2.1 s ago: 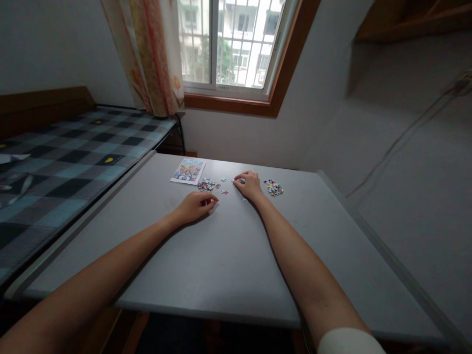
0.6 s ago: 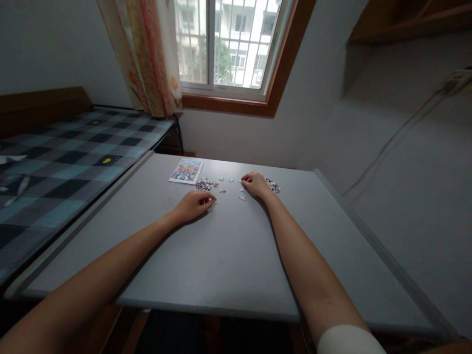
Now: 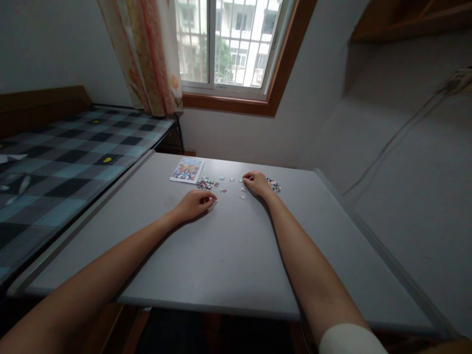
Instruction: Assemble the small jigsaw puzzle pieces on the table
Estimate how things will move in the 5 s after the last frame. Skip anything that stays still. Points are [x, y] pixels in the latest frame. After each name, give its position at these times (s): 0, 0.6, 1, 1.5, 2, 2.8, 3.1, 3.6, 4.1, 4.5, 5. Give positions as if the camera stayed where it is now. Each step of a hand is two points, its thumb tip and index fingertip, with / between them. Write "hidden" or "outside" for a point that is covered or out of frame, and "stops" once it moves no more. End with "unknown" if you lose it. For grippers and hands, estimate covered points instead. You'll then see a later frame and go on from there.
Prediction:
multicolored puzzle piece: hidden hidden hidden hidden hidden [205, 192] [208, 195] [213, 198] [214, 199] hidden hidden
left hand: [214, 201]/[215, 203] [214, 201]/[215, 203] [207, 192]/[210, 187] [201, 193]/[197, 197] [202, 194]/[197, 198] [207, 196]/[208, 193] [209, 198]/[210, 196] [211, 201]/[214, 198] stops
right hand: [245, 180]/[242, 180] [246, 184]/[243, 181] [244, 185]/[240, 183] [222, 201]/[219, 201] [223, 201]/[219, 201] [223, 200]/[219, 201] [223, 200]/[219, 201] [223, 201]/[219, 200] [223, 201]/[219, 201] [215, 197]/[215, 186] [214, 198]/[215, 187]

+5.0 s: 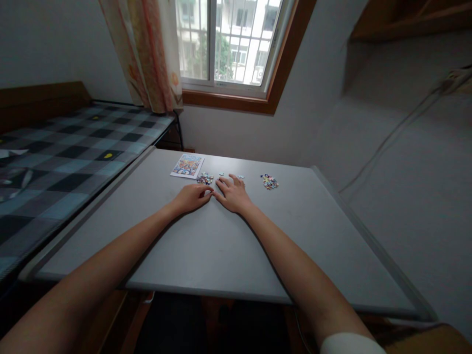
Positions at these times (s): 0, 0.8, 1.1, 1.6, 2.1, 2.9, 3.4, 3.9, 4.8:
dark puzzle piece: [218, 181] [218, 181] [218, 181] [218, 181] [215, 182] [214, 186] [217, 194] [218, 194] [220, 189]
right hand: [213, 193]/[215, 182] [228, 188]/[229, 182] [228, 188]/[229, 183] [215, 192]/[217, 184] [212, 195]/[212, 186] [218, 193]/[211, 187] [220, 197]/[219, 194] [221, 197]/[220, 195] [223, 190]/[221, 189]

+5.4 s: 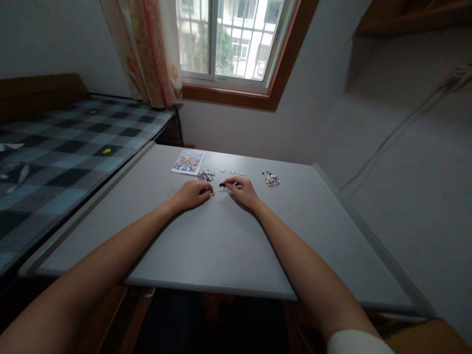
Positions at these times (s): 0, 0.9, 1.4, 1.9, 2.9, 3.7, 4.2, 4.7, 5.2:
dark puzzle piece: [222, 184] [217, 187] [219, 187] [218, 187] [228, 191] [229, 196] stops
left hand: [208, 193]/[212, 194] [213, 190]/[212, 192] [216, 193]/[214, 193] [213, 191]/[212, 192] [211, 189]/[214, 188] [212, 190]/[211, 188] [211, 191]/[210, 189] [220, 200]/[226, 184] [219, 200]/[223, 185]
right hand: [226, 185]/[222, 184] [218, 190]/[215, 184] [219, 187]/[223, 186] [219, 185]/[223, 187] [230, 189]/[231, 193] [231, 200]/[232, 198] [231, 201]/[229, 201] [230, 202]/[227, 201] [238, 192]/[240, 185]

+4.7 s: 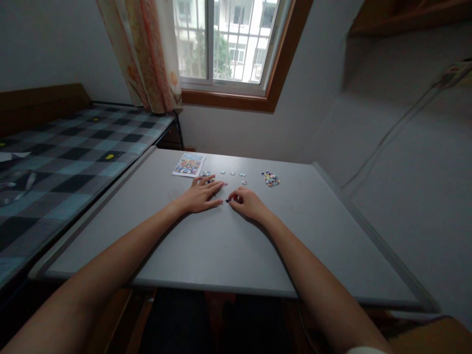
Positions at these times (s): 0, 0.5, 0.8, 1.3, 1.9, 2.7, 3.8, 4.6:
right hand: [231, 203]/[228, 202] [239, 193]/[241, 186] [240, 190]/[243, 184] [245, 190]/[247, 184] [251, 188]/[246, 180] [258, 189]/[249, 183] [242, 190]/[239, 185] [243, 185]/[246, 180]

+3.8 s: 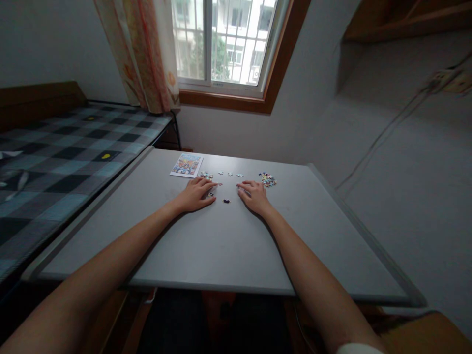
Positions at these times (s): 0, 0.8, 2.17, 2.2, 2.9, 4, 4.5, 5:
blue patterned puzzle piece: [239, 185] [238, 185] [232, 183] [230, 183] [218, 187] stops
right hand: [239, 191]/[237, 186] [240, 185]/[243, 181] [233, 184]/[232, 183] [232, 183]/[231, 182] [220, 187]/[219, 186] stops

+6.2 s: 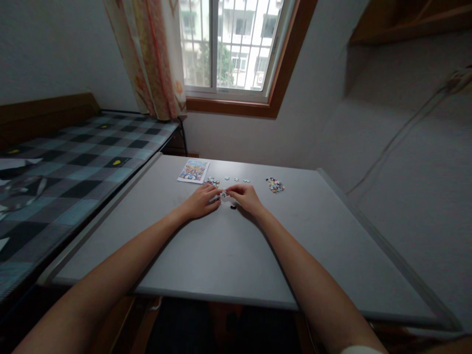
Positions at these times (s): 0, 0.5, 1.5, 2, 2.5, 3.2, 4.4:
blue patterned puzzle piece: [224, 194] [225, 192] [235, 186] [234, 186] [231, 186] [226, 191] [227, 191]
right hand: [227, 193]/[226, 193] [228, 193]/[226, 192] [238, 186]/[237, 185] [238, 186]/[236, 185] [233, 185]/[231, 185] [228, 190]/[224, 191] [229, 191]/[224, 192]

